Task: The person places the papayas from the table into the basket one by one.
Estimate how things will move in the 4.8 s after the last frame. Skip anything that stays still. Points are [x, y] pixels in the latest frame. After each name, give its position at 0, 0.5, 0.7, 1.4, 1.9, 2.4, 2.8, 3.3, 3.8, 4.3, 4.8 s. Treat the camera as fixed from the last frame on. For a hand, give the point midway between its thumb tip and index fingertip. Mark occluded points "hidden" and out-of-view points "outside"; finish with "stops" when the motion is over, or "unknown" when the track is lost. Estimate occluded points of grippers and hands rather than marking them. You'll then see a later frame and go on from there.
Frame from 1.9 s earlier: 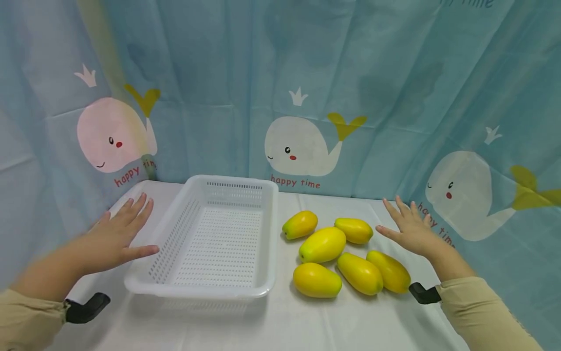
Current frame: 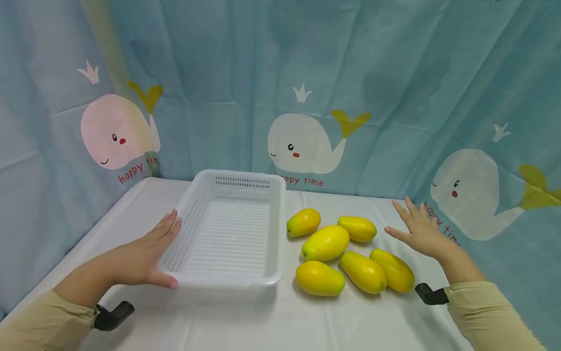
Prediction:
yellow papaya: [394, 270] [394, 270] [394, 270] [394, 270] [394, 270] [390, 264] [391, 266] [391, 266] [387, 265] [392, 259] [396, 245]
right hand: [387, 216] [397, 218] [402, 220] [406, 243] [398, 260] [394, 269] [392, 268] [393, 267] [389, 265] [395, 259] [400, 245]

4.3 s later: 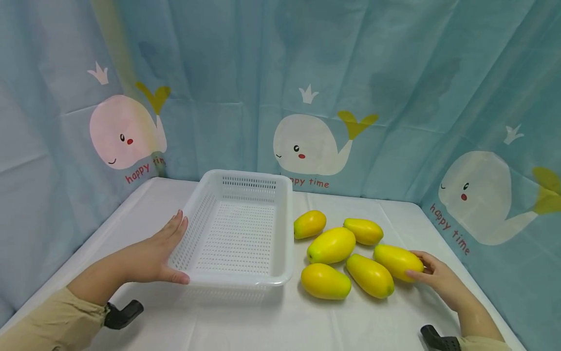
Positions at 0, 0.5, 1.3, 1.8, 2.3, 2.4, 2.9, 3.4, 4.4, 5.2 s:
yellow papaya: [399, 262] [403, 248] [382, 219] [353, 197] [313, 191] [308, 189] [277, 192] [252, 202] [229, 259] [229, 259]
right hand: [402, 263] [408, 248] [386, 220] [357, 198] [315, 190] [310, 188] [278, 191] [253, 201] [255, 202] [286, 201]

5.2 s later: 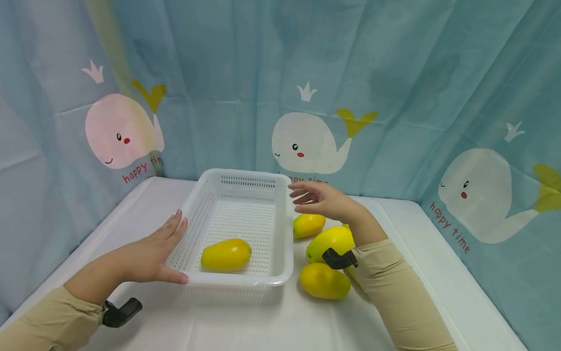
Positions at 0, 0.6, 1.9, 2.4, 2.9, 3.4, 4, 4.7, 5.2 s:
yellow papaya: [367, 277] [367, 277] [367, 277] [368, 276] [372, 273] [369, 276] [369, 273] [372, 270] [375, 260]
right hand: [285, 200] [338, 212] [365, 259] [366, 270] [373, 273] [375, 271] [373, 272] [376, 269] [380, 259]

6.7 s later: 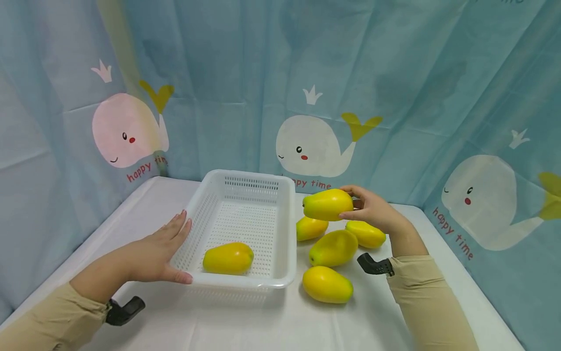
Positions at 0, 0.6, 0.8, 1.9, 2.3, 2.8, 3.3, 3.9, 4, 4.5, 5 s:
yellow papaya: [329, 205] [290, 201] [274, 206] [256, 225] stops
right hand: [333, 205] [293, 201] [277, 204] [251, 211] [253, 212] [261, 210] [296, 210] [337, 228] [339, 233] [335, 267] [327, 286]

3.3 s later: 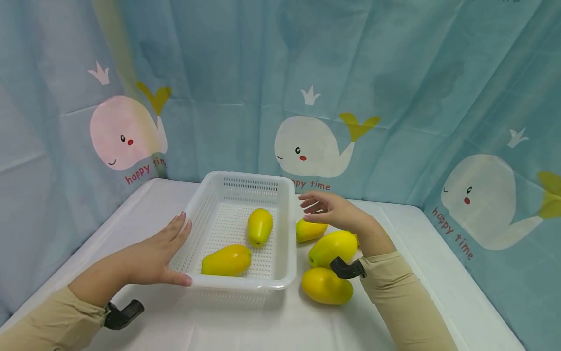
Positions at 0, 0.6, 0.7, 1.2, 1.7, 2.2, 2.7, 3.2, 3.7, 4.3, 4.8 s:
yellow papaya: [327, 287] [327, 287] [327, 287] [327, 287] [327, 286] [326, 289] [325, 289] [324, 286] [331, 259] [311, 231] [284, 215]
right hand: [295, 211] [336, 229] [338, 234] [334, 268] [327, 287] [326, 288] [328, 284] [329, 280] [338, 258] [316, 230] [290, 212]

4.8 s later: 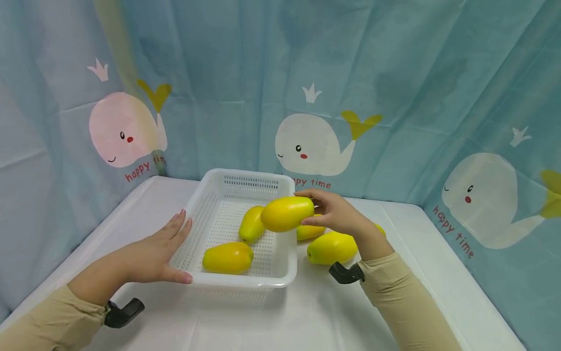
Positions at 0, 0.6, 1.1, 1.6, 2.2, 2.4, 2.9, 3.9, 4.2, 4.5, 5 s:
yellow papaya: [287, 214] [258, 207] [252, 211] [240, 233] stops
right hand: [291, 210] [262, 203] [254, 203] [260, 202] [277, 198] [289, 197] [321, 200] [346, 231] [345, 239] [345, 243] [340, 248]

